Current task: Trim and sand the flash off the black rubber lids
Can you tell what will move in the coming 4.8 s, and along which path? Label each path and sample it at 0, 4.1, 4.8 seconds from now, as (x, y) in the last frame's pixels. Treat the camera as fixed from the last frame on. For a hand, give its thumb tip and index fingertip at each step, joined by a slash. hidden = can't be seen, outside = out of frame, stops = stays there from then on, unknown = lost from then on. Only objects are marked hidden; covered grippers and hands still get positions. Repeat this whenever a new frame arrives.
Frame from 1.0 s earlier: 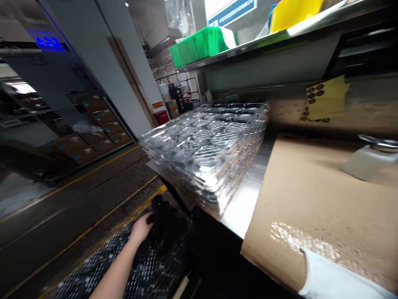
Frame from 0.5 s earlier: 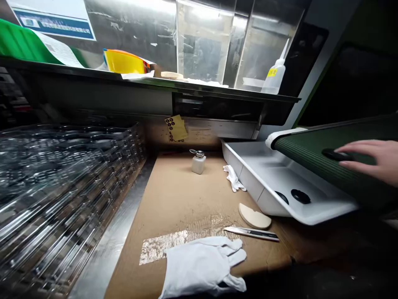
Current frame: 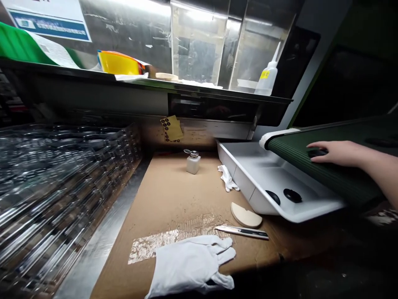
beige half-round sanding pad: (246, 216) (213, 239) (199, 250)
left hand: (226, 288)/(242, 249) (184, 217)/(196, 214) (184, 219)/(196, 213)

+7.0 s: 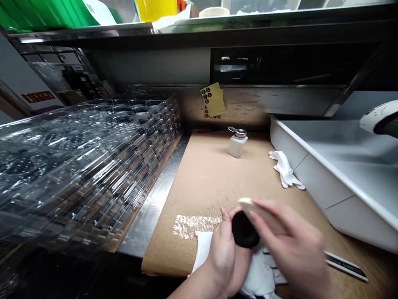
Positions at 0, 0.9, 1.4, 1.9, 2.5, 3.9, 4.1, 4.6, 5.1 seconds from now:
black rubber lid: (245, 229) (245, 228) (247, 223) (244, 226) (248, 223) (256, 233) (252, 229) stops
beige half-round sanding pad: (261, 215) (267, 229) (249, 232) (250, 217) (250, 224) (277, 244) (263, 242) (283, 229) (309, 239)
left hand: (225, 208)/(249, 206) (223, 208)/(252, 206) (222, 208)/(251, 211) (225, 208)/(251, 210) (224, 208)/(252, 210) (235, 211)/(267, 219) (235, 211)/(264, 219) (230, 208)/(258, 213) (231, 211)/(258, 212)
right hand: (259, 217)/(257, 204) (261, 240)/(255, 223) (250, 244)/(244, 228) (252, 235)/(245, 220) (250, 237)/(239, 223) (272, 247)/(258, 242) (268, 247)/(254, 244) (280, 239)/(273, 224) (297, 255)/(294, 237)

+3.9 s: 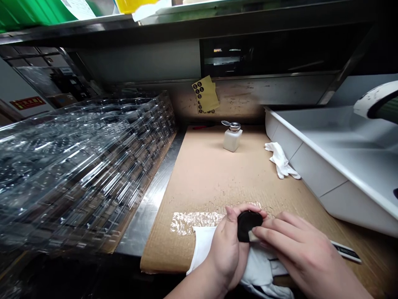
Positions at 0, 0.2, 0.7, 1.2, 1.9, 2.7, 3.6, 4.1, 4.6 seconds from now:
black rubber lid: (249, 225) (244, 222) (245, 225) (245, 223) (243, 222) (242, 222) (255, 229) (269, 243) (270, 243)
beige half-round sanding pad: (256, 237) (242, 235) (263, 221) (293, 228) (288, 207) (293, 193) (311, 206) stops
utility knife: (340, 249) (340, 249) (340, 249) (340, 249) (340, 249) (340, 249) (306, 224) (317, 232) (336, 243)
left hand: (227, 206)/(258, 211) (227, 205)/(256, 211) (223, 203)/(250, 206) (224, 206)/(250, 205) (224, 203)/(245, 202) (219, 202)/(243, 199) (269, 251)/(255, 207) (289, 270)/(286, 226) (289, 270)/(289, 228)
right hand: (264, 238)/(251, 234) (260, 238)/(247, 237) (272, 230)/(265, 216) (290, 243)/(286, 226) (291, 214)/(284, 198) (290, 208)/(277, 196) (301, 233)/(297, 217) unknown

